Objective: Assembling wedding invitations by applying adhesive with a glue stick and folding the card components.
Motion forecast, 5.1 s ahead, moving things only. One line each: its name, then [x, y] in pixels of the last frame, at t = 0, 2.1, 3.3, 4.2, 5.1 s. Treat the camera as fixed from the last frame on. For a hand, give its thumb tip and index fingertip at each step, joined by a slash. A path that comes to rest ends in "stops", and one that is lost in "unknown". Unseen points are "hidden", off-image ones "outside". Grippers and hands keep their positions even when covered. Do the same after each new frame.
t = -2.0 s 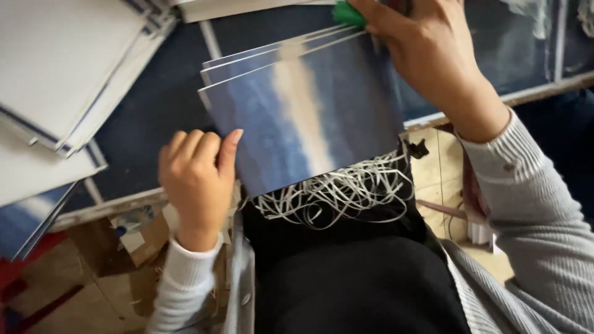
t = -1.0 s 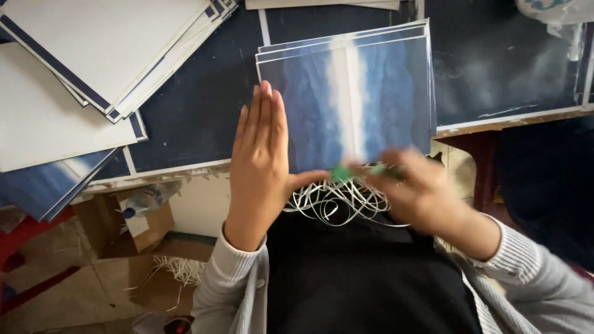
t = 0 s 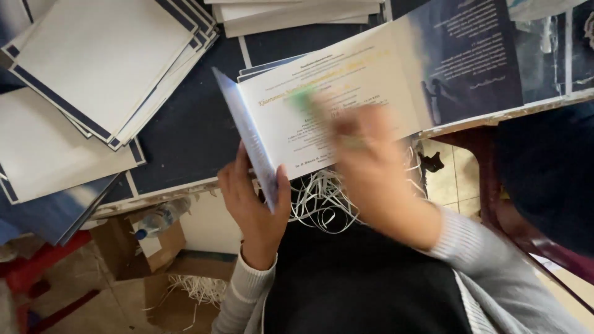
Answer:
green stick-shaped tool: [317, 113] hidden [324, 199] [456, 153] [436, 91]
blue gatefold invitation card: [332, 100] outside outside stops
blue gatefold invitation card: [102, 60] [56, 60] [375, 89] [113, 126] [294, 174]
left hand: [281, 168]/[246, 151] [23, 106]/outside [312, 156]/[315, 136] [52, 191]/[21, 197] [315, 124]/[342, 129]
right hand: [363, 146]/[370, 109] outside [323, 193]/[337, 175] [420, 174]/[418, 176] [376, 129]/[415, 120]

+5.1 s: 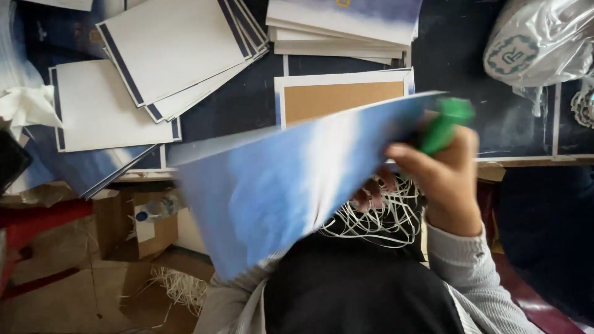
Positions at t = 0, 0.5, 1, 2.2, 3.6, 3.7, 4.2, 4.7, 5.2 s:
green stick-shaped tool: [445, 125] [515, 125] [559, 145] [415, 130] [424, 127] [427, 127] [424, 123] [420, 120] [426, 121]
blue gatefold invitation card: [311, 176] [371, 125] [426, 163] [340, 128] [346, 123] [346, 125] [346, 122] [346, 120] [348, 124]
left hand: [336, 139]/[359, 147] [249, 129]/[270, 135] [291, 145]/[292, 127] [277, 127]/[271, 138] [286, 114]/[281, 125] [285, 112]/[280, 126] [287, 114]/[281, 124] [288, 120]/[281, 128] [292, 112]/[280, 130]
right hand: [390, 148]/[425, 147] [451, 122]/[466, 113] [534, 153]/[531, 124] [394, 126]/[409, 101] [399, 122]/[416, 104] [399, 122]/[417, 105] [403, 117]/[415, 103] stops

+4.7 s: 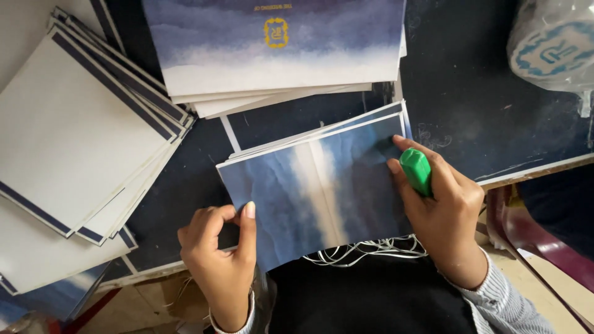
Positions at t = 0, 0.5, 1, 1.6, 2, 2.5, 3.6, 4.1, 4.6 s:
green stick-shaped tool: [417, 172] [425, 162] [424, 141] [472, 174] [462, 179] [440, 170] [204, 165] [330, 276] [383, 226]
blue gatefold invitation card: [320, 190] [325, 193] [328, 185] [318, 185] [315, 183] [316, 182] [321, 205] [318, 208] [323, 205]
left hand: [248, 205]/[242, 220] [250, 202]/[242, 226] [245, 201]/[248, 213] [241, 189]/[238, 204] [239, 188]/[238, 212] [241, 189]/[235, 223] [257, 260]/[251, 247] [314, 272]/[243, 213] [362, 272]/[347, 221]
right hand: [393, 163]/[401, 144] [397, 154]/[405, 135] [394, 146]/[415, 146] [419, 184]/[420, 168] [408, 199]/[419, 192] [424, 201]/[435, 155] [231, 160]/[197, 162] [341, 269]/[316, 267] [370, 230]/[376, 194]

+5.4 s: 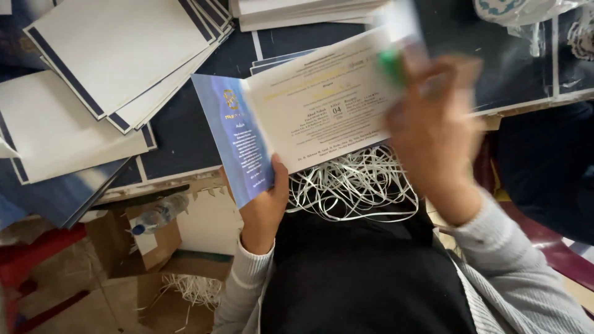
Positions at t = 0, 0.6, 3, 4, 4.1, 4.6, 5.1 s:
green stick-shaped tool: [394, 68] [295, 48] [349, 87] [416, 71] [474, 59] [420, 65] [449, 25]
blue gatefold invitation card: [325, 102] [331, 90] outside outside stops
blue gatefold invitation card: [116, 46] [116, 46] [116, 46] [116, 46] [116, 46] [116, 46] [111, 26]
brown cover board with white and blue border: hidden hidden hidden hidden outside [346, 102] [346, 95]
left hand: [275, 154]/[256, 152] [282, 154]/[247, 140] outside unknown
right hand: [418, 97]/[425, 51] [316, 82]/[309, 57] [365, 86]/[346, 84] [433, 55]/[402, 56] [493, 42]/[463, 33] [386, 94]/[427, 45] [420, 34]/[454, 11]

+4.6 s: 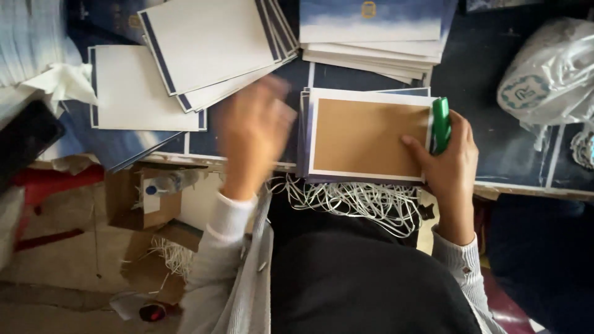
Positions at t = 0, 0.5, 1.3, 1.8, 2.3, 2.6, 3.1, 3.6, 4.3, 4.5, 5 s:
green stick-shaped tool: [440, 125] [468, 106] [321, 114] [334, 110] [402, 129] [425, 135] [333, 158] [362, 176] [524, 192] [431, 205] [458, 236]
blue gatefold invitation card: [209, 42] [202, 21] [223, 26] [187, 7] [179, 16] [160, 12] [384, 40] [501, 89] [261, 95] [123, 66] [239, 181]
thin white tape backing strip: hidden hidden hidden hidden hidden hidden hidden hidden [402, 109] [326, 118] hidden
left hand: [285, 114]/[271, 100] [159, 74]/[152, 76] [298, 86]/[269, 76] [167, 49]/[199, 53] [157, 22]/[103, 18] [111, 10]/[82, 5] [310, 118]/[302, 88] [360, 142]/[366, 108] [191, 130]/[205, 100] [75, 87]/[50, 87] [230, 67]/[236, 53]
right hand: [405, 140]/[450, 111] [443, 106]/[475, 96] [318, 112]/[323, 106] [327, 110]/[334, 106] [374, 122]/[383, 125] [400, 123]/[406, 127] [341, 131]/[337, 124] [371, 154]/[373, 152] [465, 172]/[473, 186] [415, 210]/[425, 220] [431, 250]/[430, 236]

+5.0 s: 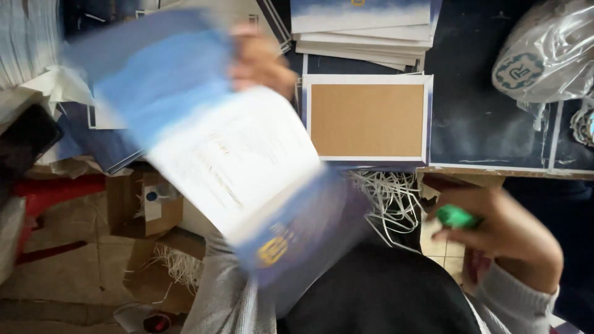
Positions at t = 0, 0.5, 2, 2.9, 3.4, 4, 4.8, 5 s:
green stick-shaped tool: [459, 218] [577, 226] [443, 127] [445, 124] [441, 120] [428, 119] [458, 134] [416, 157]
blue gatefold invitation card: [232, 162] [331, 196] [367, 117] [368, 119] [367, 117] [358, 119] [355, 122] [360, 121]
left hand: [222, 56]/[227, 42] [384, 150]/[405, 145] [311, 111]/[301, 119] [314, 106]/[305, 111] [317, 109]/[305, 112] [314, 116]/[296, 112] [323, 126]/[295, 114] [330, 128]/[293, 115]
right hand: [433, 234]/[431, 221] [477, 193]/[486, 176] [419, 118]/[436, 96] [422, 114]/[433, 103] [422, 110]/[434, 94] [416, 117]/[427, 93] [432, 145]/[446, 138] [429, 150]/[424, 151]

